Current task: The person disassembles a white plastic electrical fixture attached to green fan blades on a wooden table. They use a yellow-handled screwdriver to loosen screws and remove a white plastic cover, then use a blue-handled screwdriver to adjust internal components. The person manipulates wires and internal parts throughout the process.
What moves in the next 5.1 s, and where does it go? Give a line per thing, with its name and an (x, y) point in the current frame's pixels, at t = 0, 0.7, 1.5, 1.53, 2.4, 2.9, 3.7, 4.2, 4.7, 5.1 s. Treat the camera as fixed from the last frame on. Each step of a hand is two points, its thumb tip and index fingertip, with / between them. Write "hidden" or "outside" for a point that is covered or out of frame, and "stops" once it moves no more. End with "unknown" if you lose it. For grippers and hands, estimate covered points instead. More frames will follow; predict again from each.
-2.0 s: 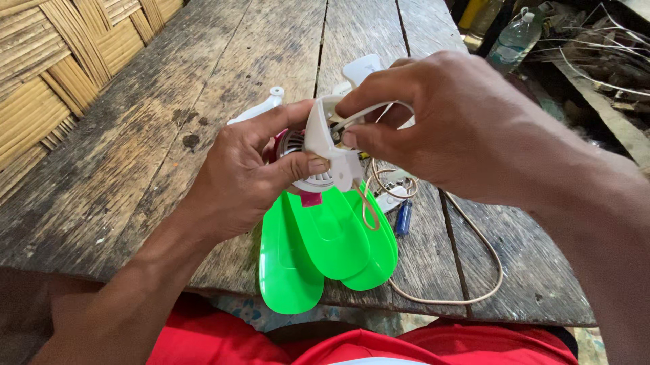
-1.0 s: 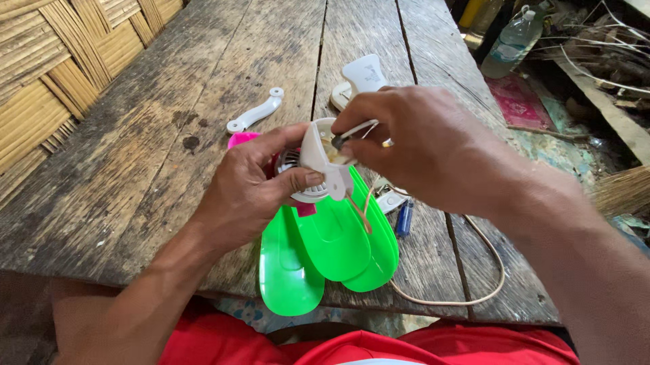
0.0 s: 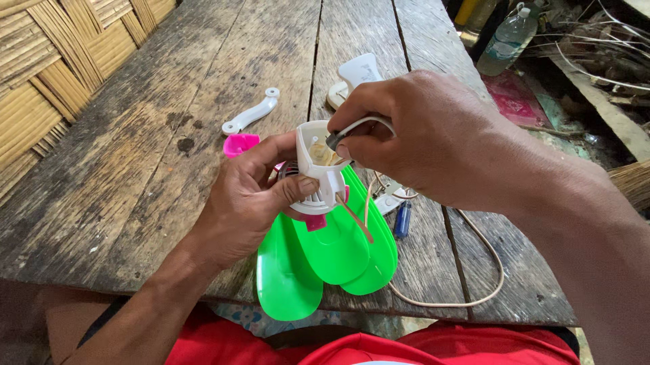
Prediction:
white cord with black connector: (335, 139) (340, 139) (343, 141) (341, 141) (336, 146) (337, 148) (337, 153) stops
left hand: (317, 186)/(321, 138) (320, 188)/(323, 140) (321, 188)/(328, 141) (321, 188)/(328, 142) (324, 189)/(327, 143) (327, 190)/(331, 144) (326, 192)/(328, 144) stops
right hand: (356, 147)/(347, 132) (355, 147)/(349, 127) (356, 148)/(349, 126) (353, 149)/(350, 130) (338, 155)/(346, 148) (332, 155)/(347, 152) (348, 153)/(349, 147) (343, 158)/(350, 151) (345, 158)/(348, 150) (340, 164)/(343, 152)

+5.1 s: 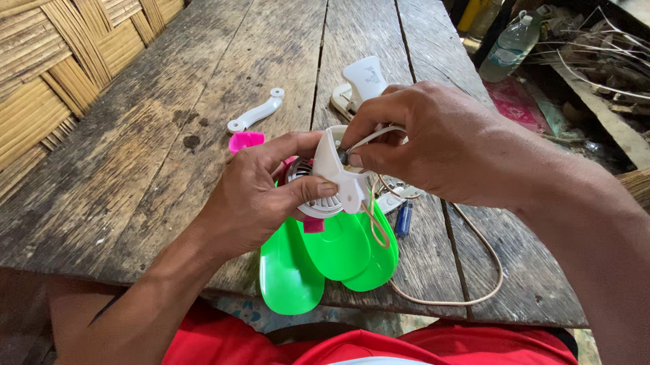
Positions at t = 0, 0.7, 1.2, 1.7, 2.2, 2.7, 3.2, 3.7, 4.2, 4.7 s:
white fan motor housing with pink hub: (326, 177) (326, 177) (326, 178) (326, 181) (325, 183) (324, 185) (324, 187) (321, 188) (322, 196) (321, 195)
white cord with black connector: (344, 155) (346, 154) (344, 153) (345, 157) (345, 160) (345, 160) (344, 162) (337, 163) (334, 170) (333, 168)
left hand: (333, 192)/(334, 145) (332, 192)/(332, 143) (333, 191)/(335, 140) (333, 195)/(333, 147) (330, 195)/(336, 150) (329, 196)/(330, 149) (330, 199)/(331, 151) (325, 198)/(331, 156) (325, 204)/(334, 165) (324, 201)/(331, 162)
right hand: (346, 161)/(349, 150) (351, 157)/(351, 151) (350, 154)/(352, 149) (338, 165)/(349, 158) (344, 168)/(352, 164) (340, 168)/(344, 161) (339, 175)/(343, 161) (347, 171)/(348, 166) (340, 182)/(342, 159) (324, 182)/(334, 157)

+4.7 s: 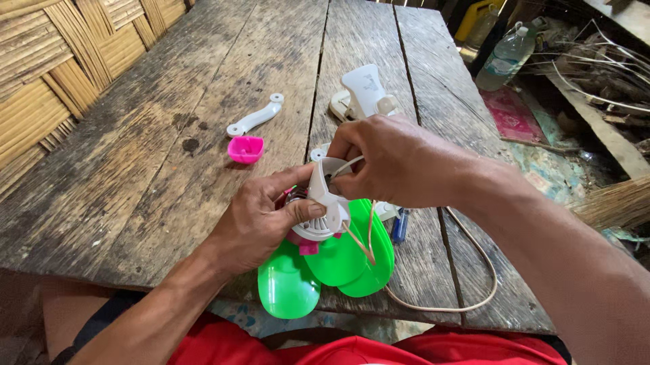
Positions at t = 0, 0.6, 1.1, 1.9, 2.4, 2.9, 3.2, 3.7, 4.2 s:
right hand: (325, 190)/(335, 166) (336, 188)/(343, 173) (334, 191)/(347, 172) (334, 191)/(347, 174) (336, 191)/(343, 173) (324, 186)/(324, 153) (332, 179)/(324, 169) (335, 179)/(328, 171) (331, 184)/(328, 173)

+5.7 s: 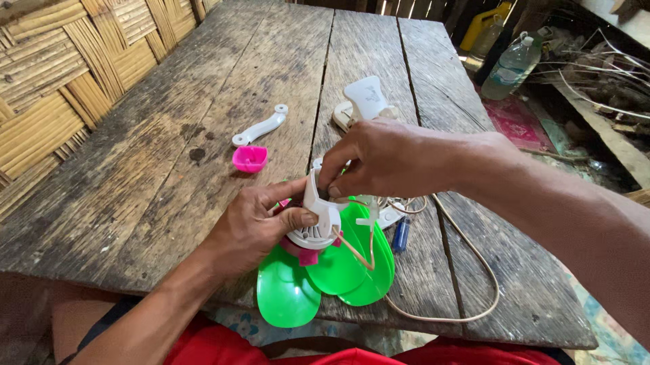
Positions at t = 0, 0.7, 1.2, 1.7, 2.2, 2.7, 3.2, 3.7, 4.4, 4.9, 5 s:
right hand: (333, 194)/(323, 190) (327, 196)/(329, 164) (324, 197)/(316, 160) (327, 197)/(320, 183) (329, 195)/(320, 185) (329, 203)/(329, 187) (330, 201)/(337, 189) (330, 194)/(326, 183) (327, 200)/(319, 191) (334, 191)/(328, 178) (339, 190)/(333, 172)

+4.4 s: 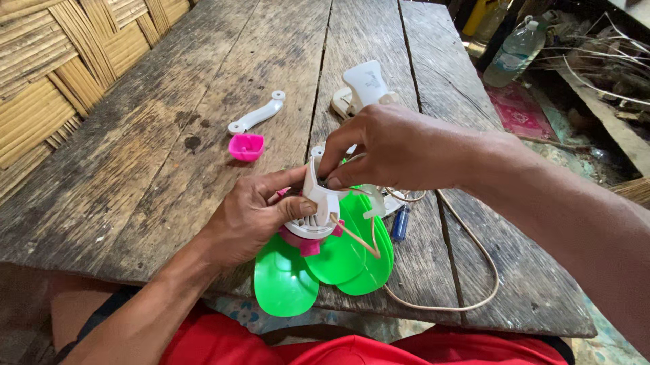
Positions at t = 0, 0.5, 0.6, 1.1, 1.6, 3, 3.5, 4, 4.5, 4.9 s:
white fan motor housing with pink hub: (317, 204) (318, 202) (317, 202) (321, 201) (326, 179) (322, 168) (323, 167) (328, 173) (324, 173) (321, 179)
white cord with black connector: (325, 181) (324, 181) (322, 180) (323, 181) (329, 158) (329, 144) (330, 141) (334, 151) (331, 151) (329, 162)
left hand: (314, 206)/(326, 170) (314, 207)/(323, 171) (312, 205)/(323, 170) (315, 209)/(328, 171) (321, 186)/(332, 143) (318, 171)/(331, 124) (322, 168)/(331, 119) (326, 177)/(335, 128) (319, 178)/(327, 129) (317, 186)/(325, 135)
right hand: (327, 187)/(319, 178) (335, 178)/(328, 165) (340, 176)/(333, 159) (337, 177)/(335, 164) (353, 148)/(345, 127) (346, 143)/(352, 138) (347, 143)/(349, 135) (333, 150)/(327, 145) (342, 138)/(338, 131) (335, 161)/(329, 147)

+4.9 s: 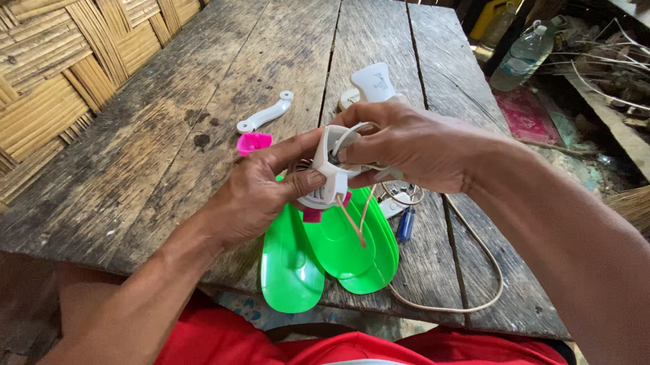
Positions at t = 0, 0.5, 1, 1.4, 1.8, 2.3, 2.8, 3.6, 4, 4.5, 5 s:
white cord with black connector: (335, 157) (333, 158) (333, 158) (334, 158) (334, 159) (325, 147) (331, 147) (335, 151) (337, 153) (331, 160) (329, 157)
left hand: (323, 181)/(331, 132) (323, 185)/(333, 135) (320, 182)/(325, 136) (320, 180)/(326, 135) (322, 184)/(330, 137) (317, 173)/(326, 131) (319, 169)/(327, 130) (322, 175)/(326, 133) (322, 178)/(331, 136) (322, 182)/(331, 140) (315, 174)/(322, 141)
right hand: (341, 156)/(335, 143) (330, 152)/(312, 141) (332, 149)/(353, 148) (332, 146)/(357, 139) (328, 157)/(350, 147) (342, 133)/(344, 118) (340, 150)/(336, 146) (339, 154)/(344, 149) (338, 156)/(327, 154) (334, 152)/(332, 146) (334, 150)/(331, 149)

